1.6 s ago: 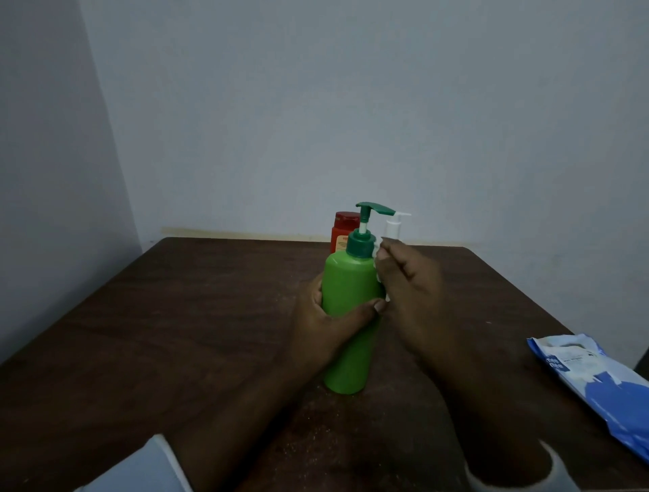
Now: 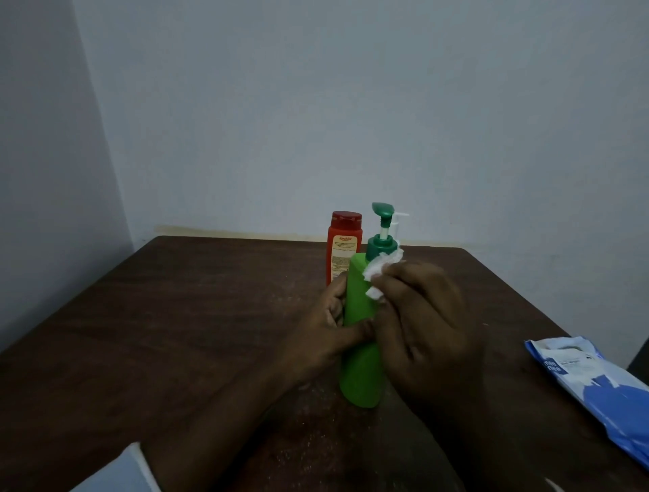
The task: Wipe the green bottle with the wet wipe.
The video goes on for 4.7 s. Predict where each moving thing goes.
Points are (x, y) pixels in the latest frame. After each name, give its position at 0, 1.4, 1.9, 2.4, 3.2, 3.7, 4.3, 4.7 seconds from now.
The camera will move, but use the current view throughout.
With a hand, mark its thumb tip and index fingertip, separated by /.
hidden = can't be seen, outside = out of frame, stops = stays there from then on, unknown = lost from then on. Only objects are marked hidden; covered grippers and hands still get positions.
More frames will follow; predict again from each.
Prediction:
green pump bottle: (365, 320) hidden hidden (322, 302) (294, 298) (293, 299) (300, 291) (294, 302)
white wet wipe: (378, 269) hidden hidden (365, 301) (367, 290) (312, 294) (290, 307) (307, 297)

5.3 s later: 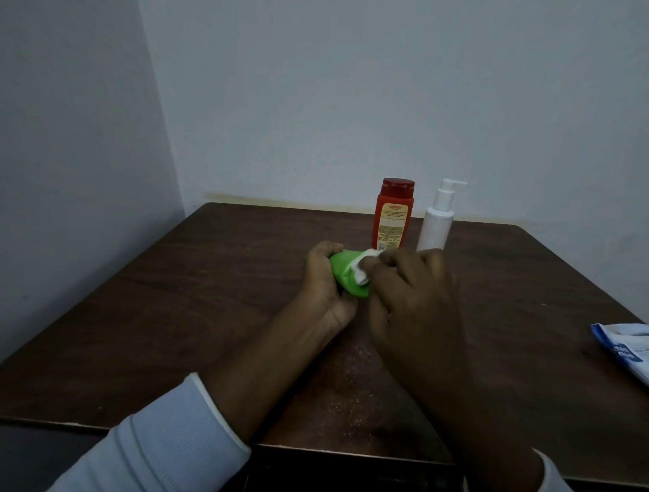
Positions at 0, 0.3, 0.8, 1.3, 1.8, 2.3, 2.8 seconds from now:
white wet wipe: (362, 264) (353, 274) (350, 290) (372, 260) (367, 257) (397, 280) (349, 319)
right hand: (375, 282)/(366, 262) (374, 288)/(362, 270) (368, 299)/(353, 285) (389, 281)/(379, 258) (381, 281)/(370, 258) (396, 279)/(400, 267) (355, 318)/(342, 307)

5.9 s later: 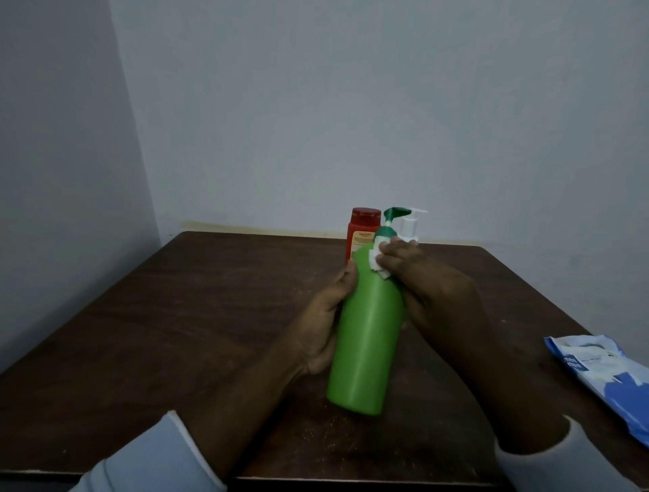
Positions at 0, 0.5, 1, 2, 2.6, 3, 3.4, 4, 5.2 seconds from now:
green pump bottle: (369, 320) (363, 298) (357, 306) (366, 315) (363, 328) (378, 325) (377, 324) (373, 322) (391, 321)
white wet wipe: (378, 258) (341, 383) (333, 346) (405, 336) (359, 248) (437, 260) (412, 258) (395, 250) (418, 262)
left hand: (362, 267)/(389, 274) (341, 257)/(389, 286) (334, 256)/(380, 285) (382, 293)/(385, 278) (390, 331)/(389, 296) (403, 336)/(411, 297) (400, 335)/(411, 311) (402, 339)/(404, 307) (414, 319)/(396, 269)
right hand: (398, 277)/(384, 253) outside (351, 398)/(326, 372) (424, 355)/(401, 331) (367, 277)/(355, 253) (445, 263)/(436, 247) (414, 260)/(396, 241) (409, 282)/(401, 252) (442, 274)/(426, 251)

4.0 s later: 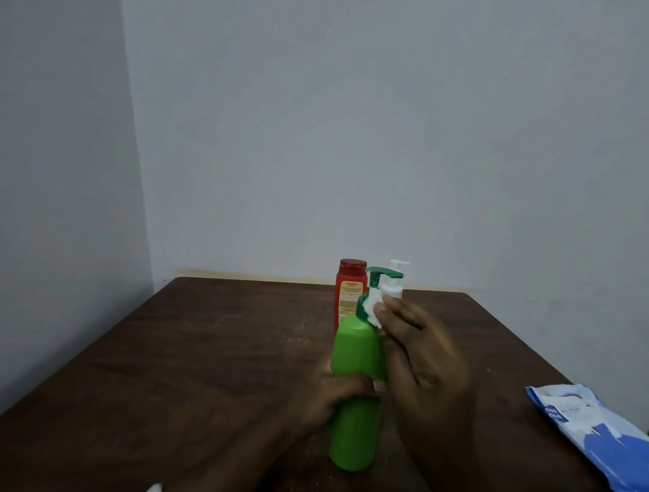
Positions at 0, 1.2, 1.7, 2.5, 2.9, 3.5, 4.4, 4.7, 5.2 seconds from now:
green pump bottle: (357, 373) (374, 373) (370, 370) (374, 357) (378, 364) stops
white wet wipe: (374, 306) (394, 318) (381, 300) (369, 360) (419, 334) (413, 263) (410, 269) (387, 275) (393, 289)
left hand: (383, 391)/(386, 358) (394, 371)/(378, 321) (390, 379)/(379, 325) (349, 328)/(371, 334) (358, 332)/(379, 335) (396, 367)/(383, 340) (397, 382)/(384, 341) (397, 381)/(386, 341) (401, 384)/(387, 345)
right hand: (388, 336)/(379, 308) (416, 329)/(401, 309) (397, 325)/(393, 300) (378, 369)/(365, 381) (429, 357)/(423, 333) (436, 273)/(425, 255) (423, 265)/(406, 259) (407, 298)/(395, 276) (418, 304)/(402, 282)

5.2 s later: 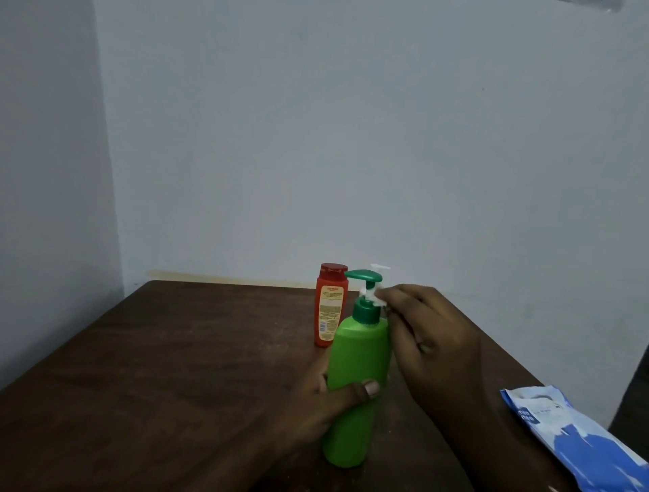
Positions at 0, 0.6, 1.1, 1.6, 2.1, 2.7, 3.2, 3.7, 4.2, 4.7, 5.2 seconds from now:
green pump bottle: (357, 375) (358, 375) (356, 376) (358, 374) (363, 376) (346, 381) (316, 352) (307, 345) (323, 366) (311, 355) (317, 365)
white wet wipe: (373, 296) (374, 294) (357, 301) (380, 295) (382, 300) (382, 306) (329, 453) (313, 439) (349, 306) (316, 403) (313, 302)
left hand: (380, 392)/(367, 352) (377, 387)/(368, 352) (375, 390)/(367, 354) (376, 389)/(366, 354) (379, 396)/(371, 358) (351, 349)/(357, 355) (269, 310)/(346, 339) (276, 307)/(334, 330) (342, 333)/(349, 349) (273, 308)/(342, 340) (293, 311)/(344, 334)
right hand: (397, 312)/(382, 289) (396, 307)/(383, 289) (382, 318)/(369, 302) (386, 294)/(387, 282) (392, 305)/(390, 295) (405, 316)/(392, 297) (341, 431)/(321, 424) (325, 450)/(304, 443) (368, 312)/(353, 299) (320, 438)/(303, 418) (322, 322)/(312, 311)

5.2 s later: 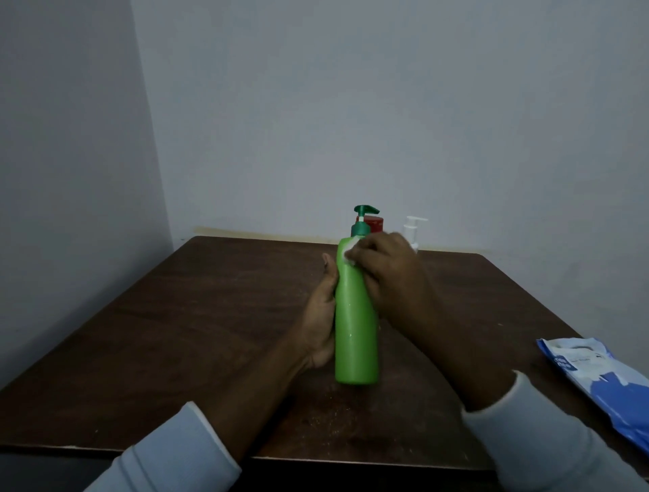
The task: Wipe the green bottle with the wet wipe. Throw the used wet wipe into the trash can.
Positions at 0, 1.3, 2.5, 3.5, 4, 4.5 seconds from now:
green pump bottle: (356, 304) (333, 281) (326, 240) hidden hidden hidden
white wet wipe: (352, 246) (392, 336) (429, 325) outside outside hidden
left hand: (333, 256)/(381, 279) (335, 329)/(330, 289) (328, 290)/(311, 285) outside outside outside
right hand: (361, 266)/(351, 256) (402, 341)/(385, 326) (436, 324)/(431, 310) outside outside outside

